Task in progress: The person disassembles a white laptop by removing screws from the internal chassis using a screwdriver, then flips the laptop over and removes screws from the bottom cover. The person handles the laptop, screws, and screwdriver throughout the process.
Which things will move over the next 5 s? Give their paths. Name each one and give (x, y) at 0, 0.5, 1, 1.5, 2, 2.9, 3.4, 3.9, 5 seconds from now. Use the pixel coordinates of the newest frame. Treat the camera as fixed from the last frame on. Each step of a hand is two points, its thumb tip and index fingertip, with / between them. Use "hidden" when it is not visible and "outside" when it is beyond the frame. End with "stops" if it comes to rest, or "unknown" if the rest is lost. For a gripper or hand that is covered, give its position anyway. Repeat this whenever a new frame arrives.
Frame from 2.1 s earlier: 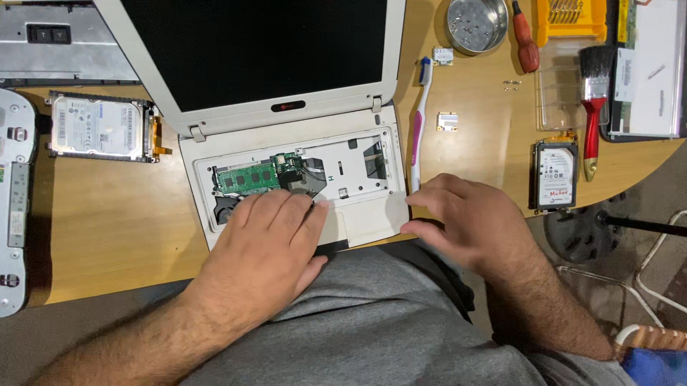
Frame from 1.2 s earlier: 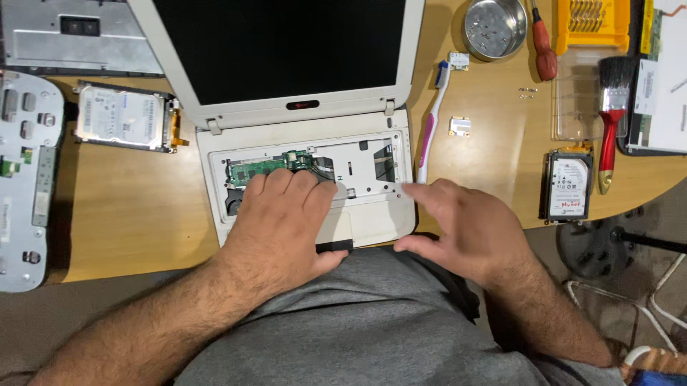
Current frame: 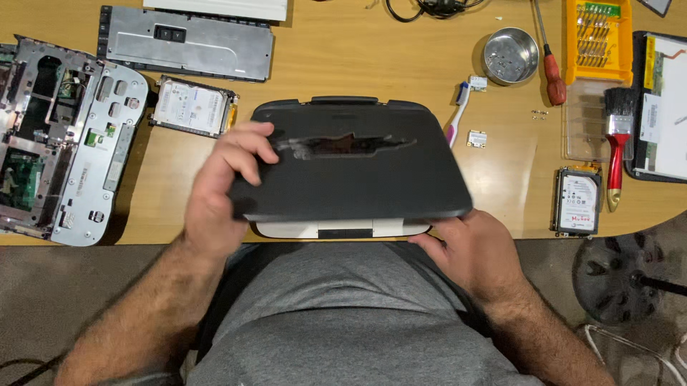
small black and white laptop: (349, 166) (350, 172) (360, 156) (302, 147) (205, 132) (334, 169) (339, 176) stops
black laptop battery: hidden hidden hidden hidden (240, 59) (332, 118) (342, 122) (348, 122) (349, 118)
small orange and red screwdriver: hidden (458, 244) (515, 270) (395, 325) (375, 250) hidden hidden (432, 95) hidden
left hand: (213, 197)/(256, 182) (296, 231)/(282, 180) (319, 243)/(301, 170) (189, 320)/(267, 168) (111, 190)/(85, 57) (268, 219)/(250, 144) (309, 188)/(304, 133) (351, 154)/(360, 125) (329, 143)/(334, 133)
right hand: (415, 239)/(428, 224) (422, 240)/(454, 255) (474, 271)/(510, 277) (347, 362)/(375, 339) (346, 279)/(333, 223) (418, 241)/(420, 210) (385, 210)/(382, 180) (359, 163)/(361, 151) (377, 143)/(370, 116)

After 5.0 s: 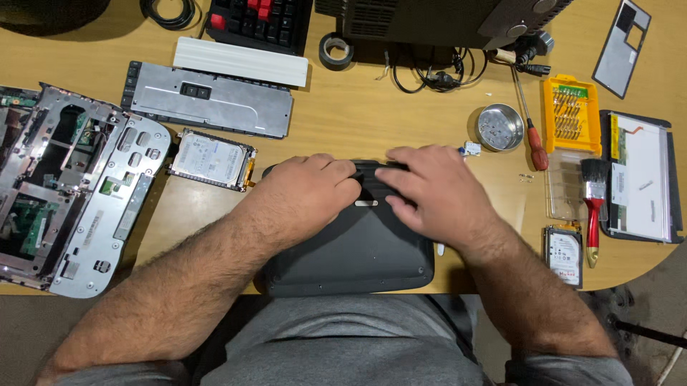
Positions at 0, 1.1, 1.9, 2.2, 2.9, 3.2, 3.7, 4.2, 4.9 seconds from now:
black laptop battery: (363, 177) (363, 179) (363, 172) (358, 157) (248, 61) (255, 65) stops
small orange and red screwdriver: hidden hidden (438, 188) (436, 183) (460, 172) (480, 165) (427, 160) (400, 174) (416, 164)
left hand: (340, 196)/(346, 188) (331, 189)/(341, 174) (343, 197)/(355, 150) (339, 170)/(349, 133) (235, 78)/(233, 39) (236, 81)/(237, 38) (325, 168)/(347, 155) (324, 172)/(344, 162) (305, 153)/(320, 146)
right hand: (386, 200)/(381, 175) (394, 197)/(393, 181) (401, 186)/(411, 147) (400, 185)/(415, 140) (442, 177)/(447, 158) (463, 165)/(466, 150) (436, 163)/(435, 142) (401, 180)/(397, 160) (421, 169)/(423, 150)

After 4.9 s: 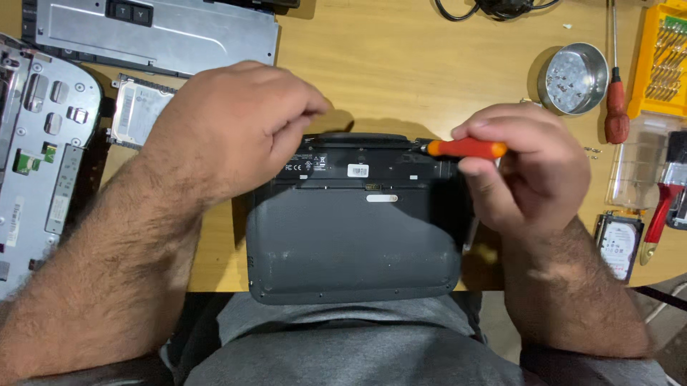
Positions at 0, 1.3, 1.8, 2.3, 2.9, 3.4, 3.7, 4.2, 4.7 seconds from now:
small orange and red screwdriver: (459, 149) (449, 153) (445, 153) (439, 152) (448, 151) (436, 167) (446, 155) stops
left hand: (296, 120)/(319, 108) (312, 151)/(330, 131) (311, 147)/(327, 135) (316, 147)/(329, 132) (434, 153)/(506, 90) (453, 174)/(484, 94) (436, 163)/(486, 98) (435, 155)/(489, 99) (434, 160)/(491, 94)
right hand: (467, 158)/(473, 127) (451, 174)/(485, 150) (457, 171)/(474, 142) (494, 159)/(451, 148) (478, 144)/(453, 155) (430, 166)/(443, 151) (475, 158)/(447, 148) (471, 153)/(448, 146) (471, 149)/(443, 137)

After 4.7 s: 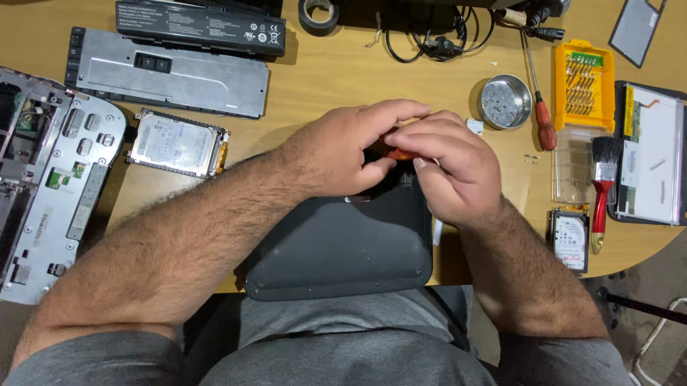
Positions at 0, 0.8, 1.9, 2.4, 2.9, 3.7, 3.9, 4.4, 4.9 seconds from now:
small orange and red screwdriver: (400, 153) (403, 159) (408, 154) (388, 164) (393, 159) (384, 162) (395, 161) (401, 169) (418, 199)
left hand: (393, 162)/(426, 108) (400, 168)/(424, 108) (337, 156)/(344, 150) (337, 161)/(336, 152) (337, 160)/(338, 151) (333, 159)/(337, 151) (334, 160)/(336, 152) (370, 177)/(356, 167) (385, 190)/(395, 191)
right hand: (419, 151)/(396, 141) (395, 164)/(396, 143) (411, 156)/(403, 138) (401, 165)/(386, 161) (407, 164)/(390, 170) (397, 167)/(386, 171) (409, 167)/(401, 171) (417, 171)/(425, 171) (384, 189)/(382, 174)

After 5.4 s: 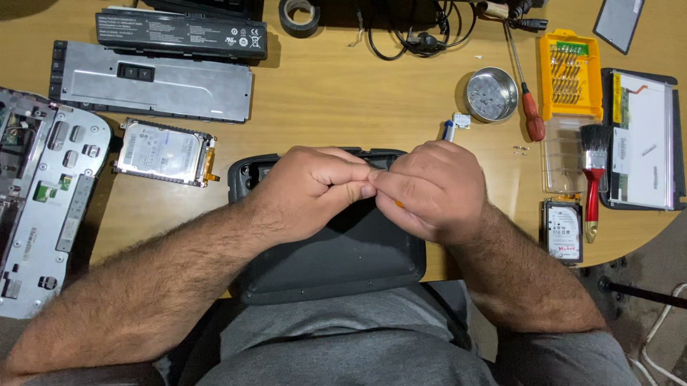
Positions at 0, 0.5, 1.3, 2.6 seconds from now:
left hand: (375, 186)/(387, 181) (369, 181)/(377, 183) (360, 173)/(364, 181) (368, 192)/(372, 188)
right hand: (377, 182)/(372, 177) (383, 181)/(378, 184) (379, 177)/(370, 174) (382, 194)/(381, 192)

